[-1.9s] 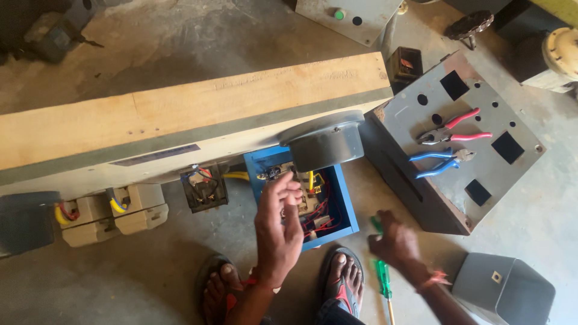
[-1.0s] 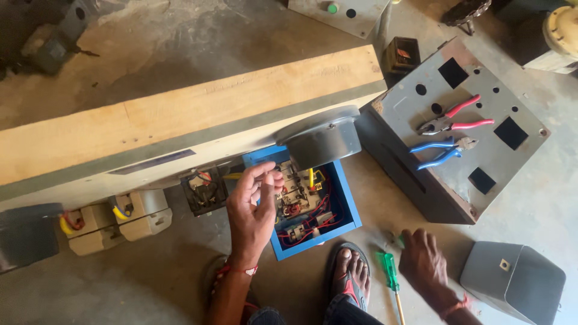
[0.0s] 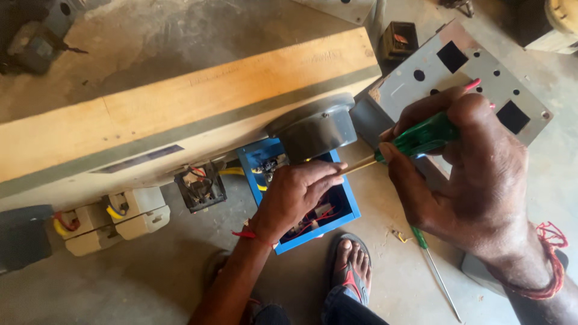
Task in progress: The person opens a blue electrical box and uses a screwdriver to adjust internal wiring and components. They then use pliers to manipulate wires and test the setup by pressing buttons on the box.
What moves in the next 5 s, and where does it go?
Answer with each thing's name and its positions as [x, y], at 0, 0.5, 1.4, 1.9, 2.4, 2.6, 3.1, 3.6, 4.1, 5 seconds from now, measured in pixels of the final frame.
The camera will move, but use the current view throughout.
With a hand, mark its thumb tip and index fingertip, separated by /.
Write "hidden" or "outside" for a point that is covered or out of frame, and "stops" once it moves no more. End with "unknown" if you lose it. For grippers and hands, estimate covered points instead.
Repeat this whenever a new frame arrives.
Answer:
green screwdriver with thick brass-colored shaft: [393, 152] [396, 154] [408, 173] [414, 166] [424, 181] [439, 179] [489, 197] [472, 203] [468, 209] [462, 209]
left hand: [339, 178]/[339, 166] [333, 173]/[340, 161] [335, 177]/[341, 169] [337, 175]/[342, 166] [342, 174]/[337, 173] [354, 171]/[354, 162] [351, 169]/[357, 164] [353, 164]/[352, 163] [352, 162]/[347, 158] [349, 160]/[345, 157]
right hand: [391, 154]/[434, 126] [393, 151]/[449, 123] [473, 133]/[436, 181] [471, 124]/[437, 167] [383, 129]/[398, 168] [428, 103]/[397, 147] [433, 108]/[395, 152] [436, 78]/[392, 136] [443, 87]/[397, 142] [438, 82]/[393, 139]

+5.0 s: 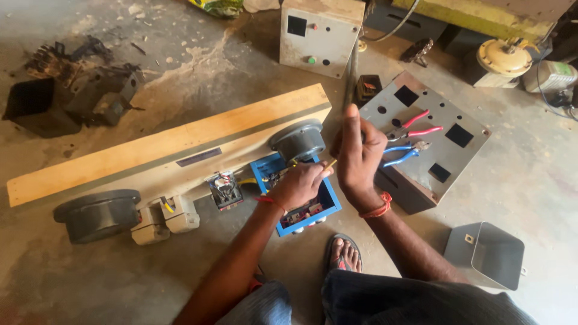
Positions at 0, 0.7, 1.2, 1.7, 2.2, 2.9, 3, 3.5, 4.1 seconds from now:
green screwdriver with thin steel shaft: hidden hidden hidden [405, 241] [433, 181] [339, 161] [339, 161] [335, 161] [311, 163]
green screwdriver with thick brass-colored shaft: [338, 158] [325, 157] [367, 153] [389, 266] stops
left hand: [327, 172]/[326, 171] [322, 177]/[321, 180] [324, 181]/[327, 168] [287, 200]/[298, 179] [297, 201]/[303, 193] [291, 194]/[302, 169] [293, 196]/[303, 172] [296, 198]/[302, 172] [298, 194]/[304, 173]
right hand: [353, 114]/[339, 148] [335, 123]/[344, 156] [406, 99]/[386, 131] [410, 250]/[409, 237] [445, 184]/[441, 179] [365, 139]/[349, 155] [367, 139]/[351, 160] [367, 140]/[348, 151] [322, 141]/[329, 160]

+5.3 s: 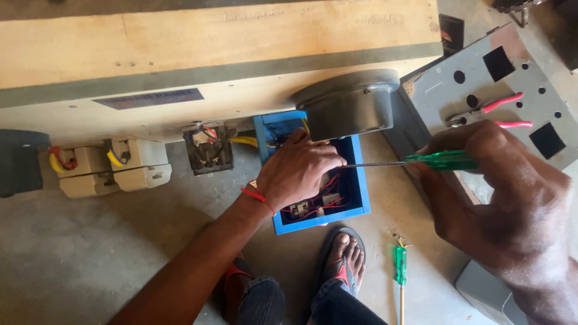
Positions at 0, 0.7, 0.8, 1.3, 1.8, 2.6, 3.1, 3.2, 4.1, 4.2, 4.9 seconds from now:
green screwdriver with thin steel shaft: [415, 162] [411, 176] [403, 181] [378, 179] [409, 178] [426, 182] [426, 158] [421, 157] [400, 132] [398, 129] [404, 129]
left hand: [319, 173]/[341, 167] [319, 178]/[339, 167] [318, 177]/[338, 167] [321, 172]/[339, 162] [320, 164]/[321, 150] [313, 159]/[319, 146] [319, 156]/[327, 132] [318, 157]/[331, 130] [318, 155]/[321, 134] [319, 152]/[319, 135] [319, 153]/[315, 144]
right hand: [419, 167]/[434, 144] [448, 166]/[440, 175] [451, 167]/[448, 196] [412, 167]/[405, 195] [420, 198]/[426, 183] [441, 198]/[453, 174] [432, 166]/[451, 160] [427, 162]/[448, 156] [471, 82]/[441, 125] [462, 90]/[445, 134] [417, 147]/[435, 128]

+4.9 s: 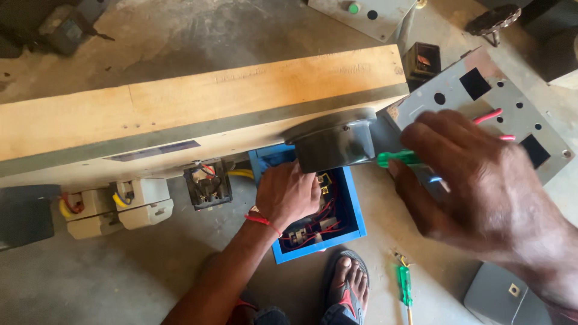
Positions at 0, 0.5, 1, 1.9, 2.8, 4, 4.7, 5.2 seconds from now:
green screwdriver with thin steel shaft: [384, 160] [385, 159] [378, 167] [386, 163] [384, 162] [389, 167] [391, 167] [397, 173]
right hand: [397, 175]/[411, 157] [392, 154]/[402, 151] [354, 173]/[385, 170] [385, 160]/[416, 166] [388, 167]/[409, 155] [396, 159]/[419, 150] [394, 174]/[413, 158] [403, 170]/[420, 163]

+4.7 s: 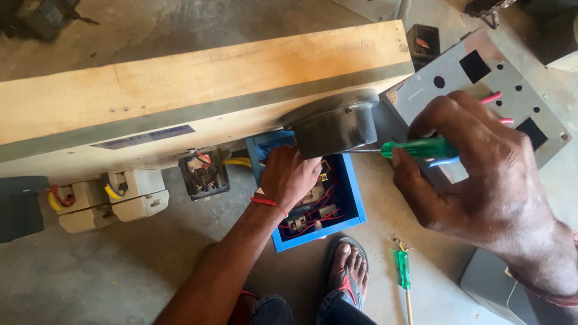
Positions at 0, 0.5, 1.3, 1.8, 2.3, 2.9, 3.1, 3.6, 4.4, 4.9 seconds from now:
green screwdriver with thin steel shaft: [393, 150] [399, 156] [405, 257] [437, 237] [488, 204] [384, 169] [377, 171] [413, 185] [404, 186] [408, 187]
left hand: [316, 161]/[314, 159] [318, 161]/[313, 162] [373, 265]/[377, 246] [355, 230]/[358, 216] [330, 171]/[333, 160] [340, 180]/[344, 171] [340, 180]/[341, 171] [321, 177]/[319, 176] stops
right hand: [396, 157]/[417, 139] [405, 152]/[422, 145] [379, 260]/[388, 240] [378, 253]/[383, 246] [548, 176]/[556, 178] [422, 117]/[428, 159] [383, 128]/[400, 156] [404, 184]/[429, 179] [421, 200]/[439, 183] [415, 182]/[435, 170]

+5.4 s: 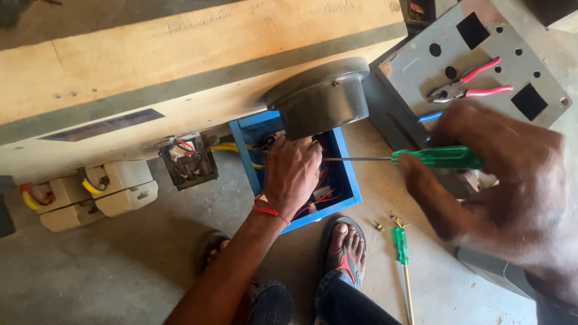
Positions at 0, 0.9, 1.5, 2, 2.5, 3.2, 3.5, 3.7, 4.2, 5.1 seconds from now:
green screwdriver with thin steel shaft: [402, 158] [537, 190] [408, 238] [405, 243] [402, 248] [401, 239] [402, 235] [399, 237] [373, 210] [406, 229]
small metal contact piece: hidden [316, 169] [377, 231] [372, 239] stops
left hand: [314, 158]/[314, 153] [321, 172]/[314, 161] [382, 248]/[377, 238] [319, 158]/[323, 149] [316, 138]/[319, 125] [369, 224]/[364, 221] [313, 159]/[303, 153] [318, 157]/[306, 152] [256, 170]/[254, 161] [248, 173]/[249, 130]
right hand: [402, 158]/[432, 154] [517, 175]/[536, 171] [380, 242]/[393, 216] [375, 252]/[381, 227] [375, 236]/[384, 209] [371, 233]/[377, 217] [387, 230]/[393, 212] [388, 233]/[391, 217] [346, 191]/[360, 179] [391, 222]/[401, 204]

